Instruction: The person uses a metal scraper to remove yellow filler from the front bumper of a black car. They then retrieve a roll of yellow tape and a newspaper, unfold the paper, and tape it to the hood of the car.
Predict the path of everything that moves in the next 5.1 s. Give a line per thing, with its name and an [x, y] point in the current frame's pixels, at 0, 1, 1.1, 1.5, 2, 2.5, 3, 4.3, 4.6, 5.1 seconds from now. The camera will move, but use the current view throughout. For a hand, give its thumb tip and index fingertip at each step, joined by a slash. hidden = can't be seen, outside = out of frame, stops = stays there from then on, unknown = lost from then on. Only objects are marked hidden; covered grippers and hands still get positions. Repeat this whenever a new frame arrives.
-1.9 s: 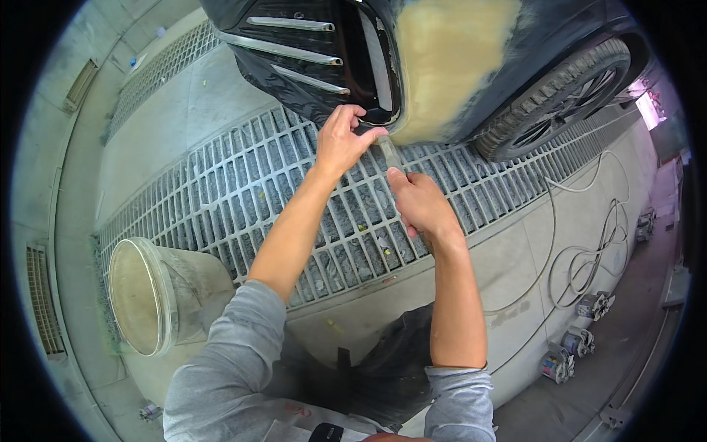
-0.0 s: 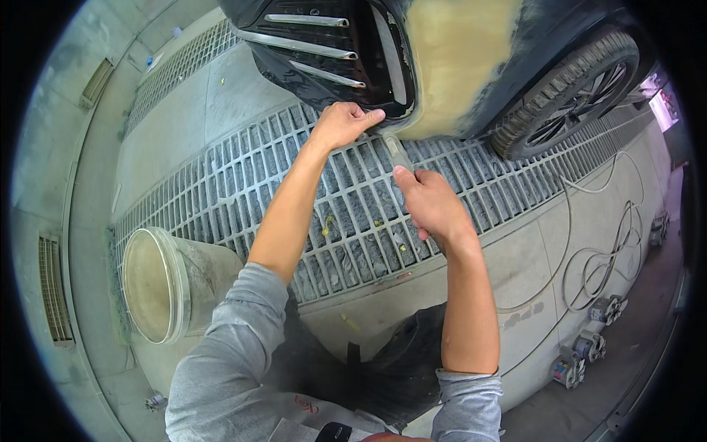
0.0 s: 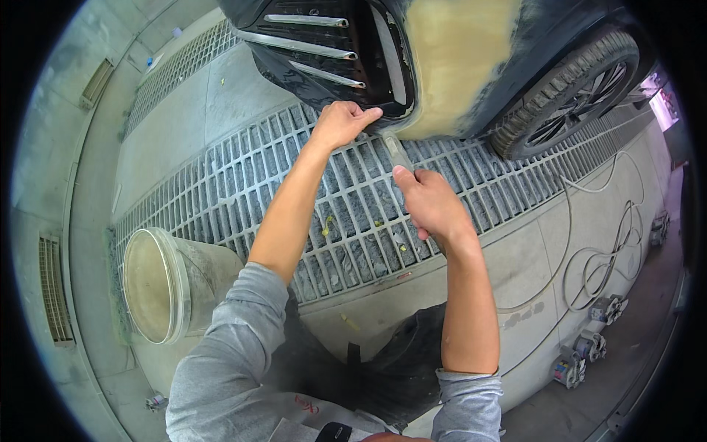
flat metal scraper: [399, 157] [393, 155] [392, 153] [394, 154] [354, 132] [354, 129] [369, 138] [374, 141] [377, 141] [383, 143]
left hand: [374, 115]/[357, 126] [370, 110]/[371, 116] [371, 111]/[371, 117] [371, 111]/[371, 118] [334, 136]/[329, 123] [359, 139]/[346, 113] [360, 115]/[347, 102] [357, 107]/[356, 104] [354, 106]/[352, 107] [361, 118]/[361, 122]
right hand: [398, 168]/[405, 200] [396, 165]/[401, 192] [394, 165]/[400, 192] [395, 165]/[401, 192] [351, 139]/[356, 166] [351, 137]/[357, 162] [365, 147]/[371, 171] [374, 151]/[379, 180] [375, 151]/[380, 176] [380, 154]/[387, 180]

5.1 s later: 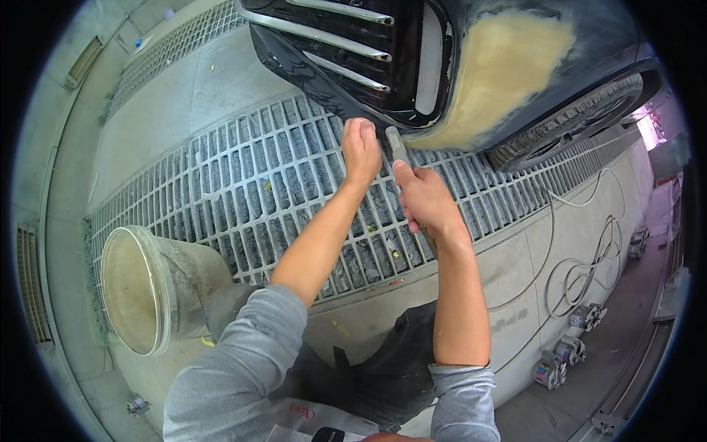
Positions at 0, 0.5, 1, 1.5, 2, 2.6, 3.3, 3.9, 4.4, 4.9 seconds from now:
flat metal scraper: [399, 151] [398, 153] [398, 155] [446, 119] [451, 101] [433, 153] [452, 162] stops
left hand: [371, 121]/[369, 125] [372, 113]/[366, 111] [371, 114]/[365, 112] [369, 113]/[365, 112] [369, 114]/[362, 111] [369, 112]/[365, 110] [428, 112]/[417, 124] [427, 113]/[417, 107] stops
right hand: [396, 163]/[398, 190] [399, 165]/[398, 195] [397, 168]/[398, 195] [444, 137]/[428, 163] [449, 119]/[432, 149] [430, 165]/[420, 192] [447, 176]/[437, 203] [453, 182]/[442, 210] stops

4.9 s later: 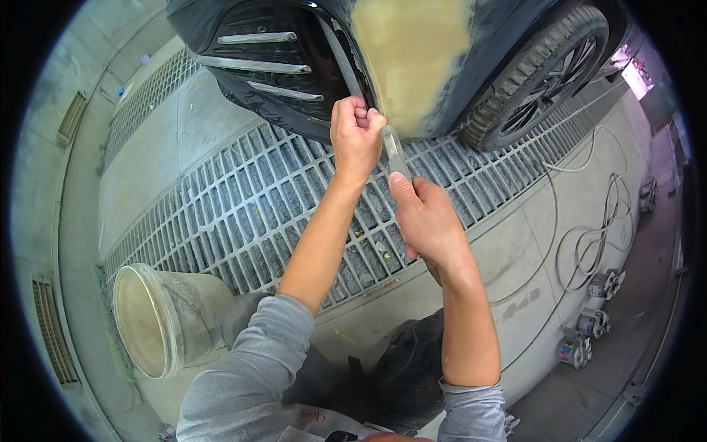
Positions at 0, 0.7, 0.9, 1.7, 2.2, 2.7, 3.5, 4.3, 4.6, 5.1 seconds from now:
left hand: [374, 111]/[364, 105] [374, 113]/[364, 106] [375, 112]/[365, 106] [374, 117]/[365, 106] [373, 113]/[365, 113] [371, 120]/[366, 113] [369, 124]/[366, 113] [364, 125]/[363, 115] stops

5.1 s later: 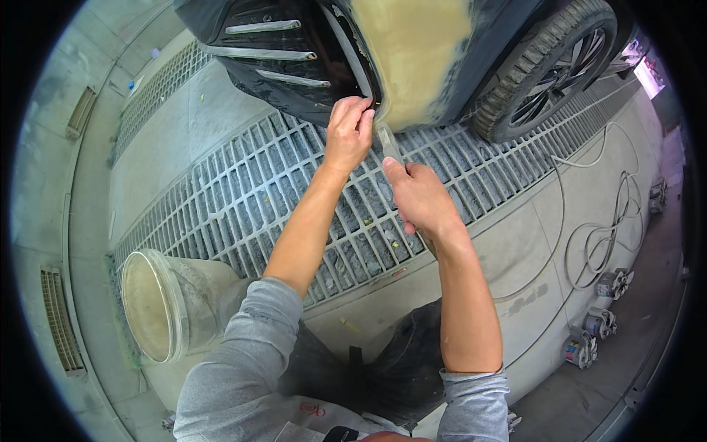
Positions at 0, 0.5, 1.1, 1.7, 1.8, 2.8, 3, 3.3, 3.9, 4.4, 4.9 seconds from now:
flat metal scraper: [390, 147] [390, 147] [387, 145] [383, 146] [383, 146] [373, 148] [374, 146] [378, 145] [369, 148] [370, 147] [373, 144]
left hand: [370, 113]/[369, 102] [370, 112]/[366, 103] [366, 112]/[366, 102] [364, 114]/[368, 102] [363, 114]/[367, 102] [361, 114]/[365, 100] [361, 115]/[366, 101] [370, 117]/[363, 101] [354, 117]/[358, 103] [358, 115]/[358, 102] [359, 114]/[358, 101]
right hand: [389, 159]/[396, 192] [390, 160]/[396, 193] [385, 156]/[390, 188] [379, 158]/[386, 188] [381, 158]/[386, 189] [372, 159]/[378, 190] [373, 158]/[380, 188] [377, 157]/[384, 187] [368, 158]/[376, 190] [370, 158]/[377, 188] [371, 155]/[378, 184]

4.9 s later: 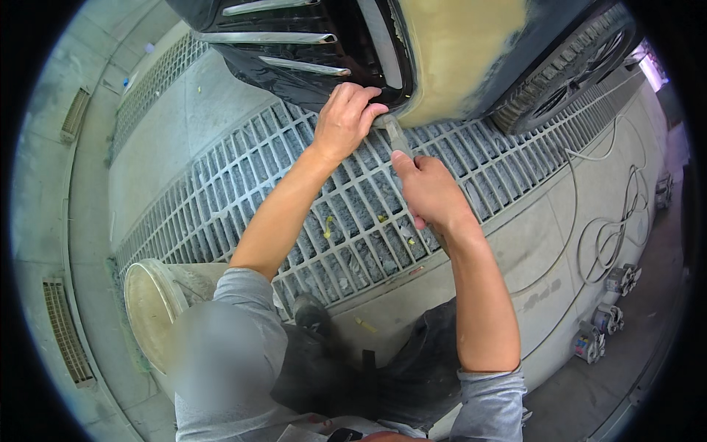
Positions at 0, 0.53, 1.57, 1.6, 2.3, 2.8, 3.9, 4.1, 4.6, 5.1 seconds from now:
flat metal scraper: [398, 140] [394, 142] [391, 148] [392, 148] [392, 149] [385, 144] [383, 146] [386, 145] [381, 144] [377, 148]
left hand: [379, 106]/[378, 91] [373, 108]/[377, 94] [378, 104]/[382, 90] [377, 104]/[382, 90] [377, 105]/[373, 89] [362, 101]/[368, 92] [364, 104]/[337, 102] [359, 102]/[339, 101] [334, 92]/[324, 93] [368, 108]/[332, 115]
right hand: [397, 154]/[403, 185] [393, 155]/[400, 189] [391, 165]/[400, 197] [392, 165]/[401, 197] [393, 164]/[401, 196] [386, 159]/[394, 195] [384, 163]/[395, 194] [386, 162]/[397, 191] [381, 163]/[392, 193] [378, 162]/[390, 191]

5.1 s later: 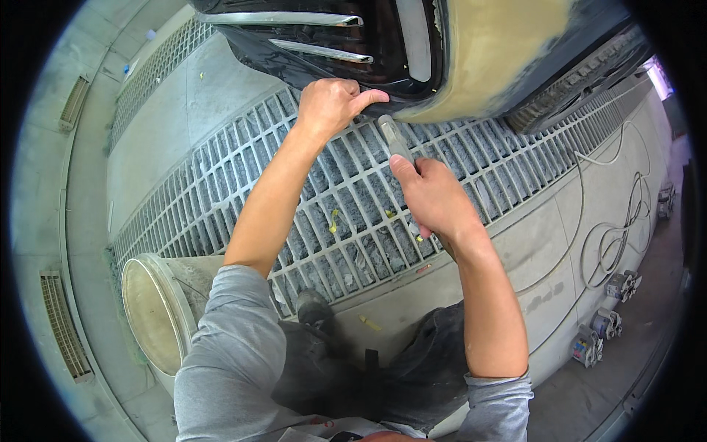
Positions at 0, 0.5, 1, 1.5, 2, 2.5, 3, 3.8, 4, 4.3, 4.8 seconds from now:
flat metal scraper: [395, 143] [398, 140] [391, 130] [399, 129] [396, 131] [394, 134] stops
left hand: [385, 100]/[345, 105] [371, 96]/[350, 100] [376, 93]/[350, 99] [380, 93]/[352, 100] [374, 99]/[351, 101] [368, 91]/[349, 96] [369, 93]/[351, 96] [365, 91]/[350, 98] [365, 90]/[351, 95] [373, 94]/[348, 99] [368, 90]/[346, 92]
right hand: [397, 159]/[406, 189] [399, 157]/[407, 187] [392, 145]/[400, 178] [397, 145]/[404, 177] [395, 145]/[402, 179] [396, 151]/[403, 181] stops

